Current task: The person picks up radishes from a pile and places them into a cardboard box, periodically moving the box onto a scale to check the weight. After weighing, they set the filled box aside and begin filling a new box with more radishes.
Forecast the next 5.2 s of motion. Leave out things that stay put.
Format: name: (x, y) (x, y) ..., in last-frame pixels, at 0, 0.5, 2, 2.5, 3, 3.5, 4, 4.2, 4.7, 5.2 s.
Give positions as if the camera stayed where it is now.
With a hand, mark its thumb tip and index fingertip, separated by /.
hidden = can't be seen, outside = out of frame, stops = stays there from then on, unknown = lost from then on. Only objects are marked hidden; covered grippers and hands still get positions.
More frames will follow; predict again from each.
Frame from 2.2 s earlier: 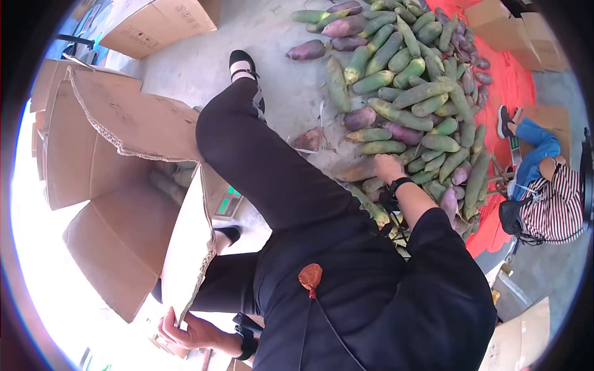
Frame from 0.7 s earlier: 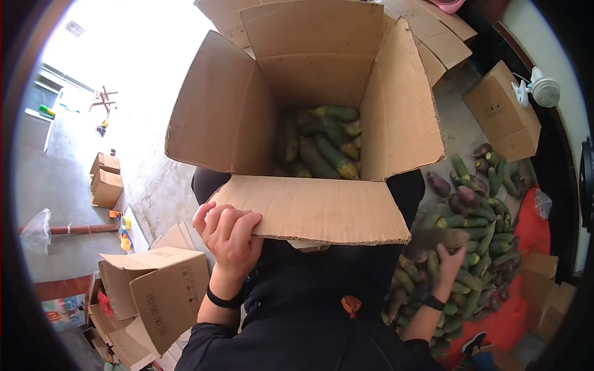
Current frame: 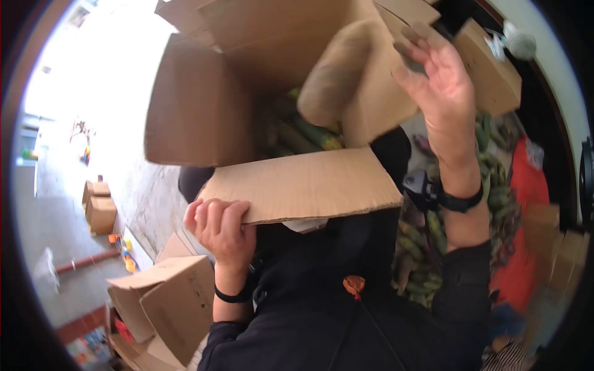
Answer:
long brownish radish: (336, 72) (273, 92) stops
plump purple radish: hidden hidden (430, 231) (481, 96) (297, 124) stops
tapered brown-purple radish: hidden hidden hidden hidden hidden (406, 267) (404, 266) (406, 265) (428, 236) (453, 106)
right hand: (400, 64)/(413, 27) (429, 216)/(434, 211) (423, 232)/(438, 225) (507, 135)/(499, 82) (417, 114)/(415, 76) (417, 241)/(423, 237) (396, 281)/(402, 283) (404, 266)/(403, 271) (433, 255)/(428, 254) (485, 182)/(449, 160)

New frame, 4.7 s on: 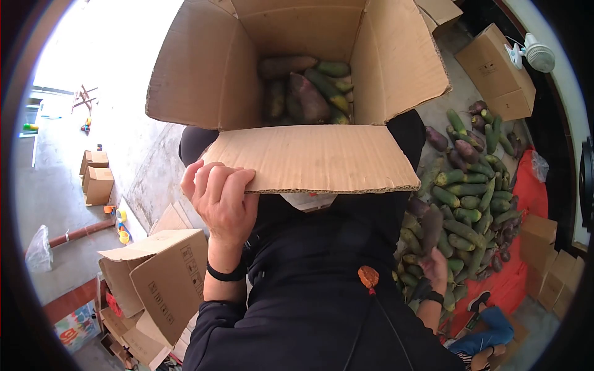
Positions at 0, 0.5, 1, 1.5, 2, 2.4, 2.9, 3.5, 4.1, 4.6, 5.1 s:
tapered brown-purple radish: (431, 229) (474, 98) (345, 89) stops
short green radish: hidden hidden hidden hidden hidden hidden (471, 175) (339, 55) (284, 92) stops
left hand: (247, 176)/(247, 176) (245, 182)/(249, 178) (255, 177)/(253, 175) (248, 175)/(251, 173) (252, 171)/(252, 169) (252, 172)/(248, 169) (248, 172)/(247, 170) (251, 173)/(245, 169) (249, 172)/(247, 168) stops
right hand: (434, 249)/(430, 247) (511, 171)/(474, 146) (488, 139)/(477, 126) (421, 225)/(422, 225) (416, 207)/(420, 207) (415, 214)/(420, 209) (498, 190)/(503, 185) (452, 50)/(432, 8) (430, 188)/(430, 185) (397, 226)/(393, 226) (398, 220)/(396, 223)

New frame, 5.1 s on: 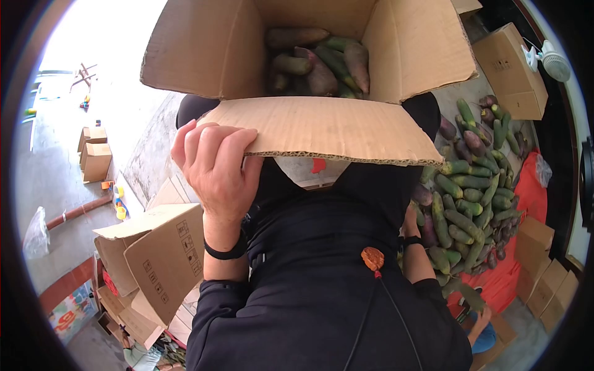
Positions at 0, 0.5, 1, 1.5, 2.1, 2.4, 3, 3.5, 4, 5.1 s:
open cardboard box: (309, 60) (309, 60) (309, 60) (309, 60) (309, 60) (309, 60) (309, 60) (309, 60) (309, 60) (274, 5)
open cardboard box with printed symbols: (153, 255) (153, 255) (153, 255) (153, 255) (153, 255) (153, 255) (139, 237) (116, 178) outside outside
left hand: (254, 144)/(251, 136) (251, 128)/(219, 103) (236, 129)/(210, 105) (220, 129)/(192, 101) (129, 249)/(106, 258) (147, 281)/(127, 286) (139, 253)/(137, 255) (86, 194)/(85, 197) (141, 1)/(142, 1) (170, 6)/(175, 21)
right hand: (401, 205)/(399, 208) (396, 204)/(396, 207) (398, 202)/(399, 204) (456, 161)/(459, 156) (511, 61)/(498, 50) (496, 47)/(481, 37) (476, 41)/(464, 32) (464, 34)/(456, 30) (469, 38)/(462, 37) outside

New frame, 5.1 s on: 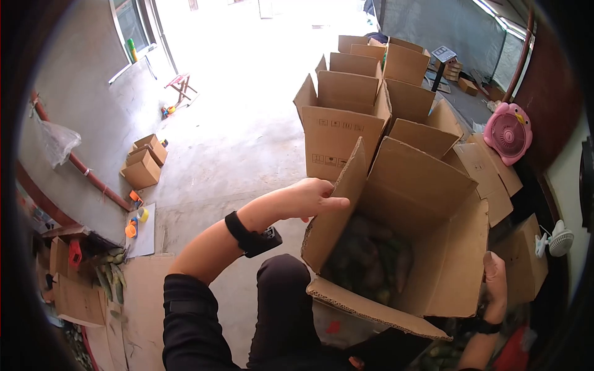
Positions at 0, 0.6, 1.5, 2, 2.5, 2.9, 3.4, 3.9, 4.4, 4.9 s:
open cardboard box: (394, 241) (385, 222) (157, 257) (154, 351) (161, 353) (153, 332) (153, 332) hidden hidden hidden
open cardboard box with printed symbols: (342, 130) (342, 130) (342, 130) (342, 130) (342, 130) (342, 130) (342, 130) (342, 130) (340, 138) (338, 150)
left hand: (346, 204)/(331, 203) (324, 186)/(314, 187) (134, 274)/(135, 280) outside outside (153, 288)/(147, 279) (304, 171)/(305, 150) (340, 128)/(344, 106) (329, 138)/(330, 137) (331, 109)/(334, 106)
right hand: (491, 251)/(481, 250) (473, 224)/(468, 226) (227, 203)/(240, 205) (172, 325)/(180, 323) (219, 251)/(223, 255) (353, 247)/(353, 251) (383, 266)/(384, 264) (388, 264)/(390, 258) (385, 264)/(386, 259) (376, 252)/(375, 247)

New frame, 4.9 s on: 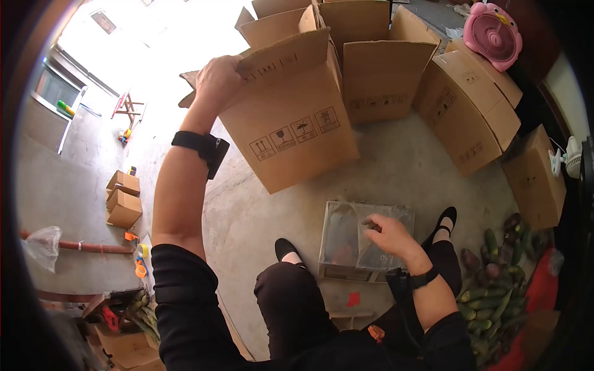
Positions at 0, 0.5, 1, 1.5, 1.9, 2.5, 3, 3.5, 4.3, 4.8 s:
open cardboard box with printed symbols: (283, 111) (309, 157) (333, 189) (389, 250) (403, 259) stops
left hand: (239, 72)/(242, 67) (225, 112)/(226, 102) (297, 369)/(307, 354) outside/(362, 369) outside/(386, 366) (372, 368)/(381, 364) outside outside outside outside
right hand: (366, 234)/(364, 224) (371, 250)/(360, 234) (360, 298)/(357, 280) (360, 306)/(363, 293) (362, 315)/(364, 302) (373, 330)/(371, 317) unknown

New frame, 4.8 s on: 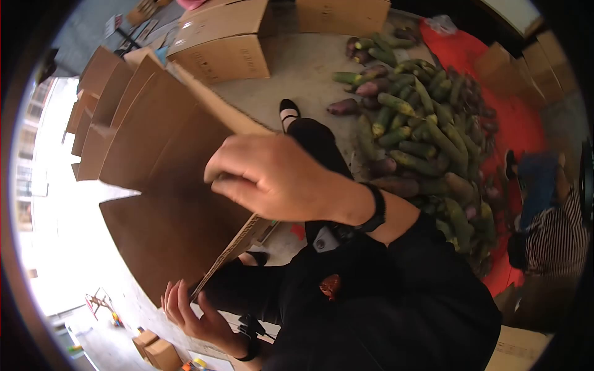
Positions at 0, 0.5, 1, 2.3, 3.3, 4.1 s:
long green radish: hidden hidden (370, 170) hidden (171, 153) hidden
left hand: (197, 291)/(183, 283) (191, 286)/(186, 287) (190, 285)/(187, 288) (194, 277)/(185, 284) (183, 285)/(176, 288) (182, 282)/(178, 288)
right hand: (223, 188)/(222, 179) (253, 173)/(255, 166) (388, 159)/(392, 156) (354, 171)/(358, 168) (209, 174)/(187, 150) (212, 184)/(209, 178)

